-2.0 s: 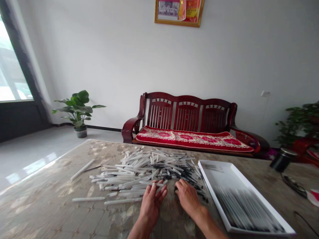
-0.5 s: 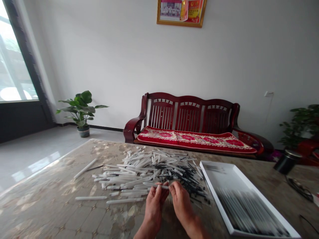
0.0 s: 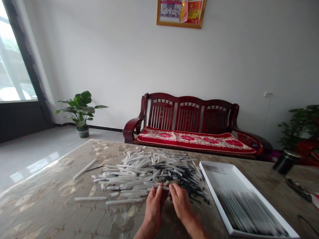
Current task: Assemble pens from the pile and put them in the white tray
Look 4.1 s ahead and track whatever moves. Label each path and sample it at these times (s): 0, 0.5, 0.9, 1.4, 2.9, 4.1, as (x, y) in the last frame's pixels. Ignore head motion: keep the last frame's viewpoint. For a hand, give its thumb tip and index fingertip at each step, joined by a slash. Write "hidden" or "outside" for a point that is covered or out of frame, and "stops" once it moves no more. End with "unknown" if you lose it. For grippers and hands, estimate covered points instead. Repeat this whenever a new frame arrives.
translucent white pen barrel: (161, 187) (162, 188) (162, 188) (164, 189) (153, 186) (157, 184)
left hand: (162, 186)/(161, 186) (162, 186)/(162, 186) (163, 186)/(163, 187) (165, 188)/(163, 188) (156, 183)/(156, 184) (154, 182)/(153, 183)
right hand: (170, 185)/(169, 195) (172, 184)/(170, 194) (170, 185)/(169, 193) (172, 183)/(169, 196) (176, 179)/(172, 177) (169, 185)/(165, 184)

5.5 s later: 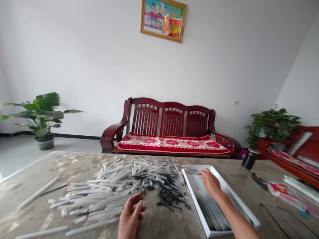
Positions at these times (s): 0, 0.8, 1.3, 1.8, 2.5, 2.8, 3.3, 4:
translucent white pen barrel: hidden hidden hidden (129, 203) (137, 203) (137, 204) (137, 202) (141, 208)
black-tipped pen refill: hidden hidden hidden hidden (174, 207) (173, 207) (164, 204) (156, 206)
left hand: (143, 200)/(140, 195) (131, 198)/(129, 195) (110, 200)/(113, 201) (135, 197)/(137, 203) (143, 197)/(142, 201) (142, 196)/(141, 201) (140, 197)/(138, 201) (146, 198)/(144, 203)
right hand: (201, 175)/(199, 176) (201, 174)/(200, 174) (149, 203)/(146, 204) (157, 200)/(155, 201) (180, 207)/(178, 207) (180, 208)/(177, 207) (167, 204)/(165, 207) (163, 204)/(159, 208)

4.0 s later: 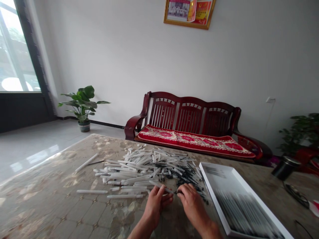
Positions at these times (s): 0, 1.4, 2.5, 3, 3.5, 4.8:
translucent white pen barrel: (162, 192) (157, 184) (161, 186) (162, 188) (162, 188) (156, 186)
black-tipped pen refill: (175, 193) (172, 184) (172, 188) hidden hidden hidden
left hand: (167, 185)/(164, 188) (161, 184)/(159, 183) (165, 186)/(163, 186) (166, 186)/(164, 187) (167, 186)/(165, 188) (159, 181)/(159, 186)
right hand: (181, 193)/(178, 195) (178, 186)/(175, 186) (175, 184)/(173, 190) (176, 184)/(174, 193) (174, 186)/(174, 194) (178, 176)/(177, 178)

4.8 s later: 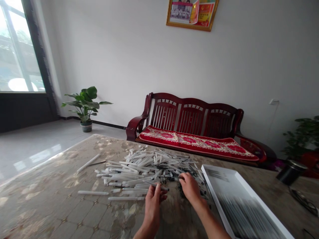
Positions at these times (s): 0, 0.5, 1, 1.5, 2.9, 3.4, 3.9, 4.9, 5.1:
translucent white pen barrel: (157, 189) (158, 186) (166, 183) (171, 184) (220, 177) (217, 177) hidden hidden hidden
left hand: (161, 183)/(161, 188) (161, 183)/(163, 188) (164, 189)/(165, 186) (165, 190)/(169, 187) (166, 195)/(168, 188) (167, 199)/(172, 198) (175, 209)/(176, 217) (169, 198)/(171, 208) (167, 196)/(170, 197)
right hand: (180, 179)/(178, 180) (179, 179)/(174, 177) (180, 171)/(179, 170) (176, 176)/(176, 176) (228, 182)/(225, 180) (226, 182)/(222, 180) (207, 174)/(204, 173) (176, 188)/(174, 187) (179, 186)/(177, 186)

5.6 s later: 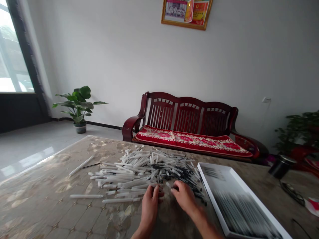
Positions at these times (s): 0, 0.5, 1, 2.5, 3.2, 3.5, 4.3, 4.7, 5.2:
translucent white pen barrel: (155, 191) (154, 189) (153, 185) (160, 186) (172, 197) (175, 184) (160, 187) stops
left hand: (160, 185)/(161, 189) (160, 185)/(159, 187) (156, 183)/(154, 186) (157, 189)/(163, 183) (168, 196)/(175, 192) (160, 188)/(157, 182) (162, 185)/(159, 185) stops
right hand: (173, 189)/(172, 190) (202, 196)/(198, 193) (195, 188)/(192, 188) (192, 184)/(187, 183) (180, 200)/(177, 199) (183, 188)/(182, 188) (181, 193)/(178, 194) (174, 188)/(173, 187) (174, 188)/(172, 188)

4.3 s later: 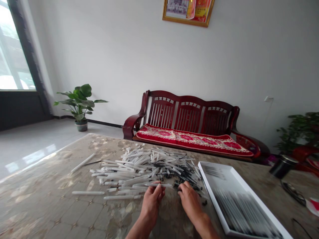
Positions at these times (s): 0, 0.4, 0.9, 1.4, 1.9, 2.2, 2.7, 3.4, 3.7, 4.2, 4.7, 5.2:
right hand: (182, 191)/(178, 192) (174, 186)/(174, 186) (174, 186)/(173, 186) (175, 186)/(173, 186) (173, 185)/(172, 185) (173, 184)/(172, 192) (173, 184)/(170, 192) (172, 184)/(171, 192) (172, 184)/(170, 192) (173, 184)/(170, 193) (174, 184)/(170, 193) (181, 177)/(178, 174)

